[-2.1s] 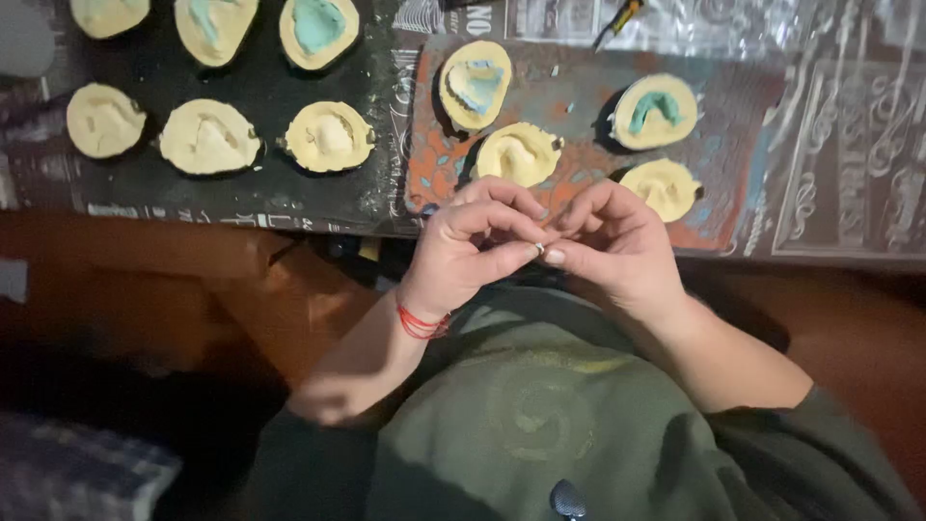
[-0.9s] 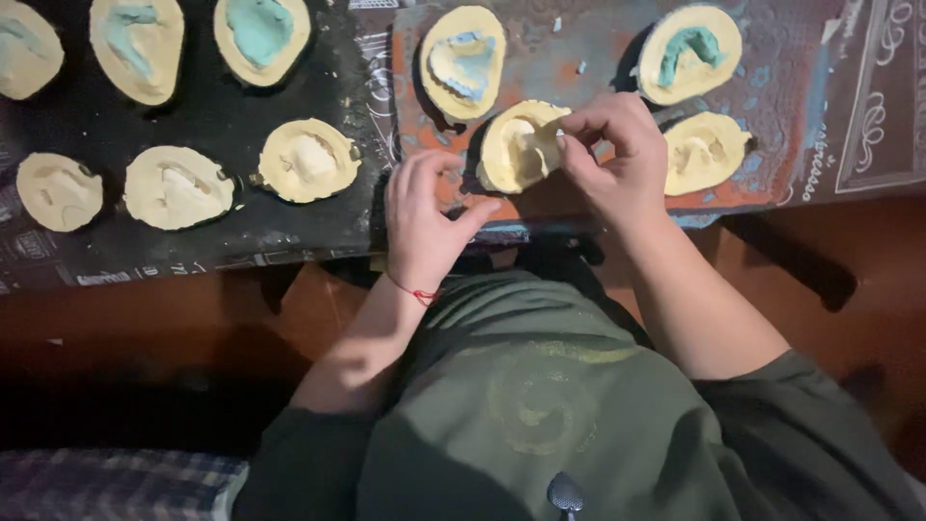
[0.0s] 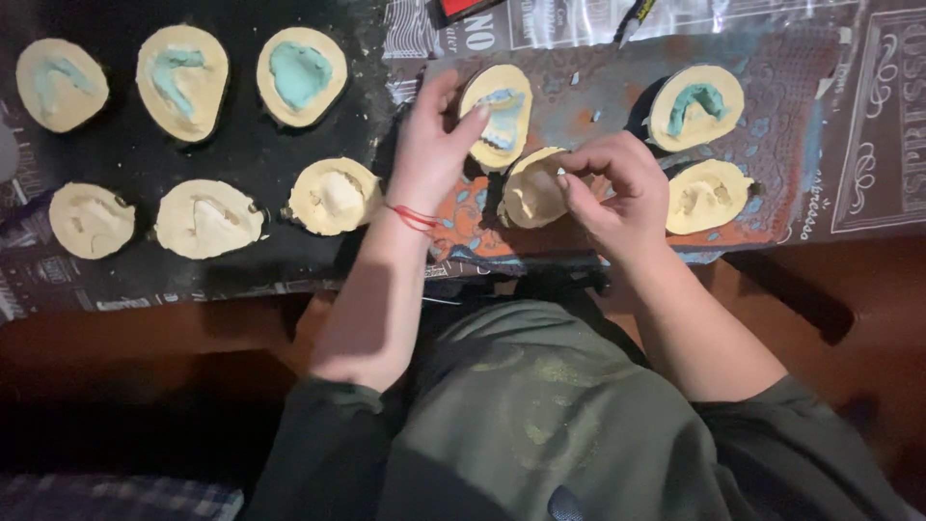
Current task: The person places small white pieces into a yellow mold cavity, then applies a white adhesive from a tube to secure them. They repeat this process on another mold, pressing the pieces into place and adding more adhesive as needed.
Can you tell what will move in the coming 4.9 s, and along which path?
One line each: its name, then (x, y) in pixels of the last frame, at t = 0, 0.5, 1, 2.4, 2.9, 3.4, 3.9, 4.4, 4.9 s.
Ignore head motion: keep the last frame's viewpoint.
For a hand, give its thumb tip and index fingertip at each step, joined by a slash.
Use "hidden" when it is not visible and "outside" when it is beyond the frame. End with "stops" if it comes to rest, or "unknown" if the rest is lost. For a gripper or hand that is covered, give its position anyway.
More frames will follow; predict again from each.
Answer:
yellow dental mold with blue teeth: (495, 116) (481, 126) (549, 252) (461, 206) (454, 208) (535, 225) (555, 237) (565, 242) (568, 245)
small white tooth piece: (561, 172) hidden hidden hidden hidden (504, 286) (533, 298) (545, 302) (546, 291)
left hand: (485, 108)/(458, 71) (459, 142)/(438, 89) (515, 340)/(506, 230) (438, 255)/(422, 187) (419, 262)/(402, 192) (499, 288)/(494, 210) (519, 309)/(516, 229) (526, 311)/(526, 231) (527, 307)/(527, 230)
right hand: (564, 171)/(567, 169) (583, 200)/(587, 186) (593, 398)/(601, 369) (596, 110)/(595, 106) (570, 106)/(589, 86) (545, 287)/(555, 277) (558, 298)/(551, 290) (567, 304)/(556, 286) (568, 293)/(561, 275)

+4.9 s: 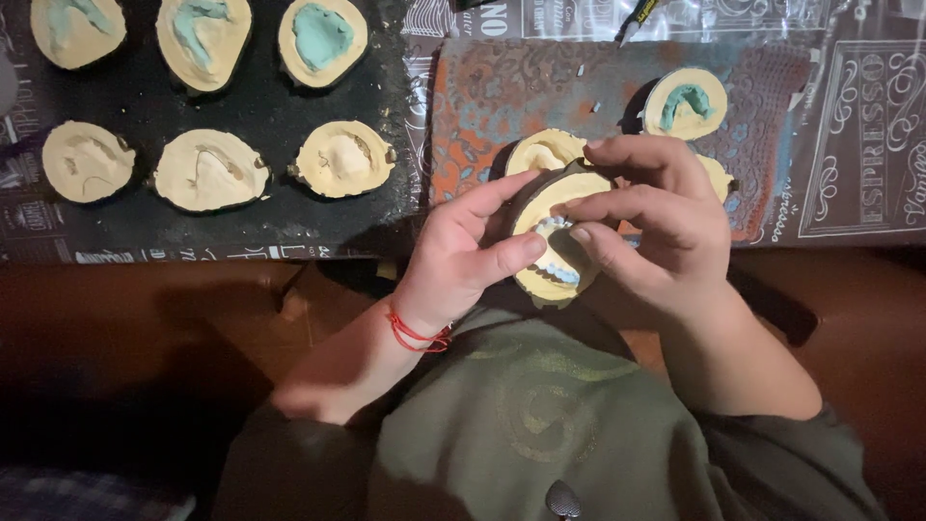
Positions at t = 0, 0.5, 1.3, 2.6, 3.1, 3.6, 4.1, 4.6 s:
small white tooth piece: (560, 223) (563, 225) (561, 229) hidden (548, 220) (552, 232) (562, 258) (576, 267)
left hand: (538, 244)/(539, 177) (538, 245)/(545, 179) (540, 249)/(543, 182) (524, 232)/(541, 174) (529, 232)/(541, 175) (530, 255)/(537, 183) (541, 283)/(541, 192) (554, 295)/(543, 202)
right hand: (581, 225)/(575, 208) (577, 230)/(570, 205) (573, 230)/(568, 216) (551, 226)/(547, 204) (556, 218)/(558, 210) (569, 233)/(572, 215) (580, 264)/(577, 247) (590, 279)/(596, 263)

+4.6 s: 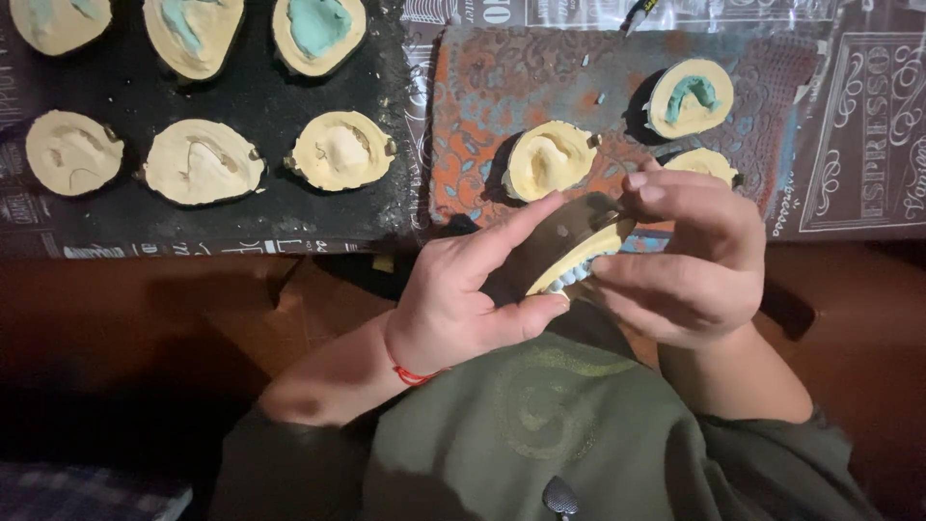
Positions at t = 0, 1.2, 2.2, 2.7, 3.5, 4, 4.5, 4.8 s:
small white tooth piece: (584, 268) (585, 257) (577, 247) (573, 254) (570, 245) hidden hidden hidden
left hand: (561, 297)/(551, 202) (569, 291)/(554, 193) (556, 275)/(554, 194) (552, 274)/(559, 199) (545, 264)/(553, 195) (534, 248)/(558, 203) (520, 229)/(532, 184) (516, 220)/(529, 175)
right hand: (599, 281)/(605, 264) (599, 256)/(605, 244) (587, 245)/(599, 233) (584, 252)/(581, 239) (574, 248)/(573, 232) (579, 267)/(597, 146) (678, 178)/(708, 101) (628, 200)/(625, 158)

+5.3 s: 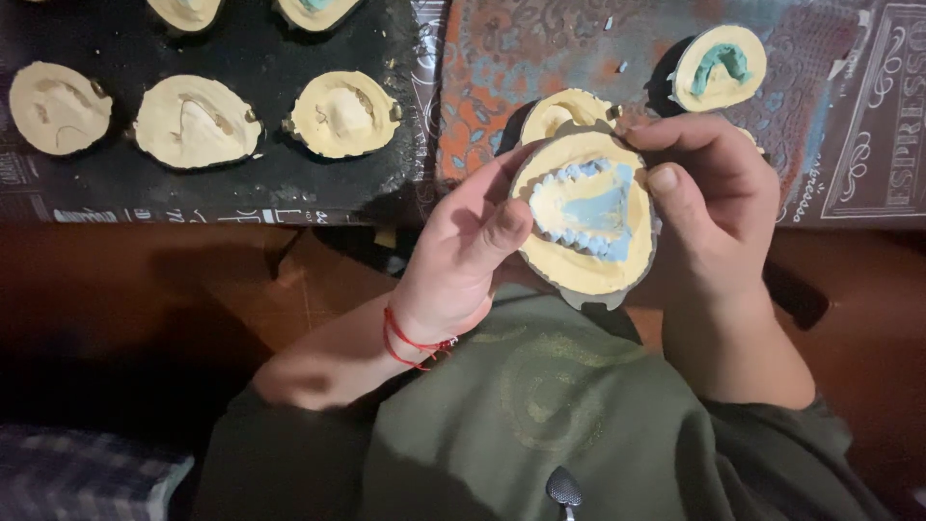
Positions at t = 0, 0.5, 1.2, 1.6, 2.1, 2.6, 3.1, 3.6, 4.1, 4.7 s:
yellow dental mold with blue teeth: (586, 214) (589, 226) (594, 229) (593, 233) (591, 234) (595, 247) (596, 254) (599, 255) (571, 249) (510, 203)
left hand: (527, 209)/(568, 139) (551, 233)/(560, 147) (563, 234)/(567, 148) (563, 239)/(567, 155) (567, 241)/(566, 157) (569, 256)/(580, 162) (571, 269)/(576, 170) (571, 260)/(586, 171) (546, 249)/(561, 167) (503, 225)/(500, 133)
right hand: (658, 174)/(647, 140) (618, 191)/(601, 152) (609, 194)/(596, 176) (613, 197)/(596, 185) (611, 201)/(593, 188) (622, 218)/(603, 199) (617, 227)/(608, 213) (600, 238)/(603, 213) (663, 255)/(736, 53) (670, 42)/(658, 36)

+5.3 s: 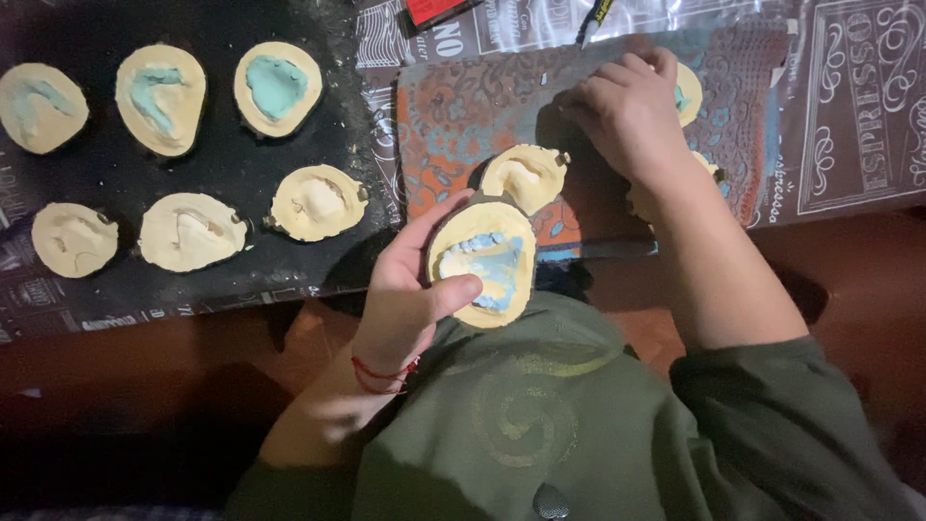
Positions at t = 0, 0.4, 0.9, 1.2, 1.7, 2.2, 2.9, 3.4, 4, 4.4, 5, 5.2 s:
yellow dental mold with blue teeth: (482, 262) (497, 262) (503, 276) (504, 280) (488, 276) (484, 268) (490, 260) (368, 240) (414, 256) (462, 270) (482, 288) (488, 292)
small bluish-white tooth piece: hidden (577, 192) (524, 270) (520, 265) hidden hidden hidden hidden (573, 127) stops
small white tooth piece: (544, 78) (544, 78) (544, 78) (544, 78) (544, 78) hidden hidden hidden hidden (575, 243) (579, 276) (559, 274)
left hand: (478, 289)/(466, 197) (492, 292)/(481, 197) (505, 285)/(495, 204) (505, 290)/(495, 206) (483, 287)/(475, 211) (476, 282)/(471, 206) (484, 272)/(475, 195) (354, 255)/(341, 182) (401, 266)/(388, 194) (453, 280)/(444, 203) (474, 300)/(470, 218) (480, 304)/(475, 219)
right hand: (564, 103)/(575, 103) (580, 196)/(580, 195) (532, 266)/(528, 255) (526, 268)/(529, 250) (588, 109)/(595, 108) (571, 70)/(546, 74) (567, 137)/(563, 143) (520, 176)/(533, 176) (512, 192)/(522, 183) (586, 248)/(576, 218) (578, 283)/(583, 249) (563, 284)/(579, 255)

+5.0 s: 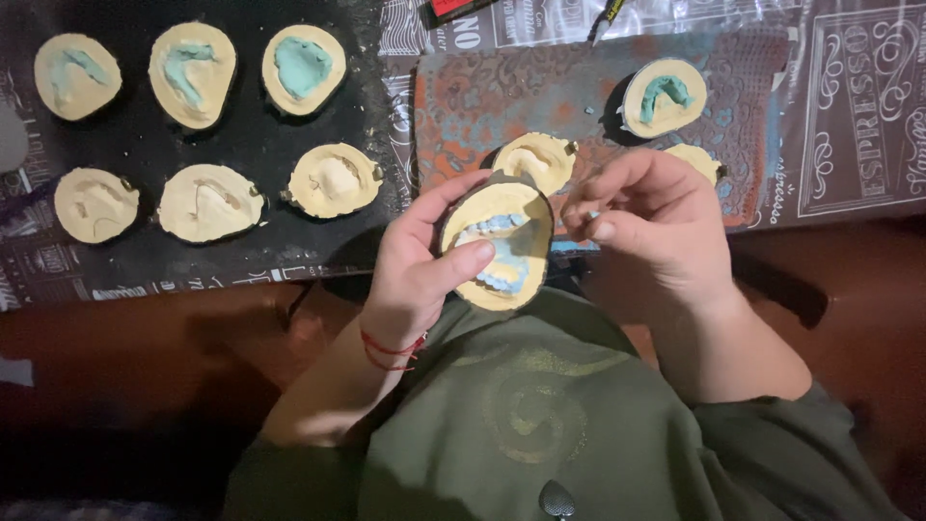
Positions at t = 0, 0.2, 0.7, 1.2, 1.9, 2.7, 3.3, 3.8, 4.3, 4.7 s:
yellow dental mold with blue teeth: (496, 243) (502, 246) (507, 254) (507, 253) (508, 252) (512, 250) (513, 253) stops
small white tooth piece: (593, 216) (575, 224) hidden hidden hidden hidden hidden hidden hidden hidden
left hand: (489, 251)/(487, 177) (495, 254)/(492, 178) (509, 263)/(496, 184) (511, 260)/(496, 182) (507, 259)/(501, 182) (512, 253)/(501, 179) (514, 254)/(505, 183) (517, 259)/(510, 185) (512, 255)/(506, 184) (510, 262)/(505, 189)
right hand: (592, 226)/(597, 196) (575, 238)/(591, 210) (536, 240)/(533, 228) (526, 233)/(521, 220) (516, 244)/(521, 225) (522, 246)/(523, 205) (531, 239)/(531, 225) (530, 246)/(533, 232) (527, 251)/(524, 229) (522, 250)/(525, 235)

